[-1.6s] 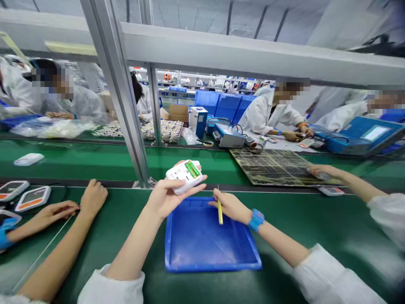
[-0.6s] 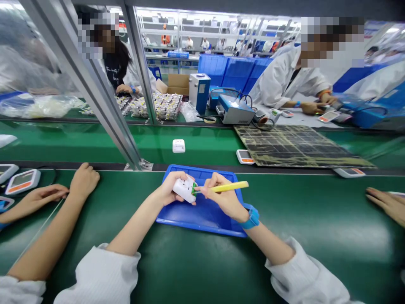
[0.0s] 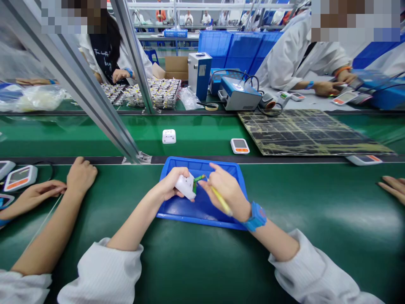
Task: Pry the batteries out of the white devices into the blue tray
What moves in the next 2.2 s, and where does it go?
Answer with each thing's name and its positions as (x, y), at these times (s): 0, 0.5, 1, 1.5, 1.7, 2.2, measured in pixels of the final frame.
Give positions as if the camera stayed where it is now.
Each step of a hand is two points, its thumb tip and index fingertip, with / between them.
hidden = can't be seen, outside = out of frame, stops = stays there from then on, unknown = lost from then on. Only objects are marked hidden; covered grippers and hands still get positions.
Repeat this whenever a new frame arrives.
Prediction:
yellow pry tool: (220, 199) (230, 172) (227, 170) (212, 198) (224, 179) (217, 137)
white device with orange buttons: (186, 186) (186, 185) (188, 182) (194, 185) (207, 163) (217, 136)
green battery: (199, 178) (230, 201) stops
green battery: (194, 187) (197, 190) (216, 196) stops
left hand: (188, 177)/(194, 178) (185, 178)/(193, 174) (189, 185)/(193, 172) (200, 180)/(195, 173) (203, 179)/(202, 169) (212, 238)/(240, 227)
right hand: (200, 185)/(208, 194) (207, 176)/(215, 179) (214, 172)/(221, 176) (195, 203)/(209, 187) (207, 172)/(225, 163) (214, 135)/(224, 134)

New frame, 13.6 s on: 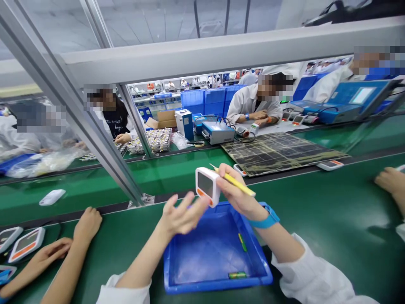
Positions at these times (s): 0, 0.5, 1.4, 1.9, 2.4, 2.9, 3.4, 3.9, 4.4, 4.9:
yellow pry tool: (235, 182) (206, 212) (234, 200) (234, 213) (231, 270) (247, 228) (245, 229) (229, 200) (237, 205) (239, 204)
white device with orange buttons: (207, 186) (193, 206) (196, 209) (198, 211) (200, 213) (200, 221) (196, 220) (201, 226) (196, 216) (195, 218)
green battery: hidden hidden (204, 204) (205, 206) (206, 211) (223, 245) stops
green battery: hidden hidden (205, 212) (207, 215) (207, 223) (208, 232) (206, 229) (210, 237) (206, 223) (206, 226)
right hand: (214, 180)/(223, 179) (192, 219)/(201, 208) (212, 203)/(219, 202) (210, 213)/(220, 217) (206, 235)/(217, 250) (217, 218)/(232, 225) (215, 219)/(230, 226) (215, 221)/(224, 214) (214, 211)/(223, 211) (216, 207)/(226, 208)

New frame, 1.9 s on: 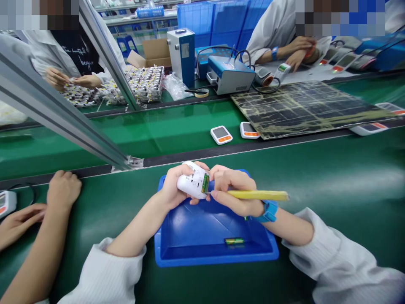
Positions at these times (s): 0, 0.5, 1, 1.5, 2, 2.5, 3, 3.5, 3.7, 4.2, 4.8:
yellow pry tool: (252, 195) (237, 265) (268, 215) (264, 216) (243, 173) (255, 182) (259, 181) (254, 172) (239, 172) (245, 192) (230, 116)
white device with orange buttons: (194, 181) (197, 184) (195, 193) (190, 191) (195, 199) (189, 187) (189, 189) (188, 188) (191, 183) (194, 185) (217, 116)
green battery: (208, 183) (208, 190) (229, 234) stops
green battery: (204, 183) (204, 192) (205, 201) (203, 200) (207, 208) (203, 194) (203, 198) (202, 196) (214, 202) (227, 209) (227, 209)
left hand: (192, 172)/(207, 168) (200, 186)/(215, 177) (199, 200)/(220, 183) (184, 194)/(218, 180) (191, 205)/(218, 186) (185, 189)/(212, 178) (181, 191)/(212, 182) (182, 194)/(210, 183) (189, 192)/(207, 175) (204, 194)/(207, 165) (212, 175)/(209, 158)
right hand: (213, 191)/(227, 198) (205, 216)/(218, 234) (222, 196)/(242, 207) (219, 197)/(240, 208) (219, 200)/(233, 191) (218, 187)/(232, 188) (222, 182)/(237, 184) (220, 179)/(234, 177) (220, 194)/(231, 188) (214, 182)/(222, 178) (212, 116)/(227, 108)

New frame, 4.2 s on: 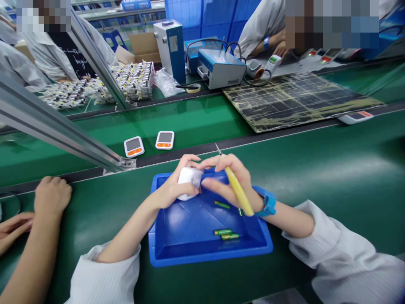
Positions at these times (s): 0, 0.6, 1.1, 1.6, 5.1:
yellow pry tool: (237, 187) (221, 111) (205, 124) (203, 128) (224, 140)
white device with orange buttons: (189, 182) (204, 109) (204, 120) (198, 122) (61, 153)
left hand: (196, 192)/(199, 162) (204, 173)/(201, 155) (205, 173)/(203, 157) (204, 177)/(205, 163) (152, 249)/(157, 236)
right hand: (206, 179)/(214, 175) (203, 111)/(217, 103) (200, 121)/(211, 114) (194, 133)/(202, 121) (215, 130)/(211, 140)

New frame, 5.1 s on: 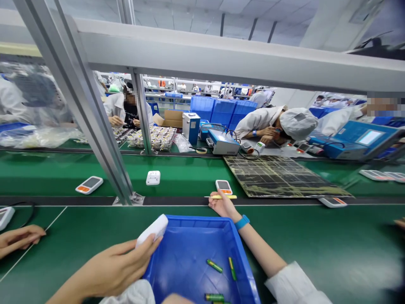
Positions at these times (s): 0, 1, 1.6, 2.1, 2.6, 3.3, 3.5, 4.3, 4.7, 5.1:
yellow pry tool: (223, 197) (222, 198) (224, 198) (245, 204) (235, 250) (229, 289) (220, 254) (249, 264) (246, 255) (226, 231)
white device with orange buttons: (153, 231) (153, 231) (208, 249) (195, 222) (192, 224) (195, 220) (191, 218) (191, 229) (191, 229) (194, 220)
green battery: hidden hidden hidden (196, 230) (195, 233) (197, 234) (197, 235) hidden hidden (204, 261)
green battery: hidden hidden hidden (197, 236) (198, 239) hidden hidden (194, 245) (194, 247) (197, 248)
right hand: (216, 187)/(213, 195) (217, 188)/(215, 198) (217, 188)/(215, 194) (228, 202)/(236, 211) (205, 240)/(215, 248) (204, 252)/(211, 272) (208, 241)/(215, 255) (213, 245)/(226, 258) (212, 246)/(225, 256) (209, 233)/(218, 233)

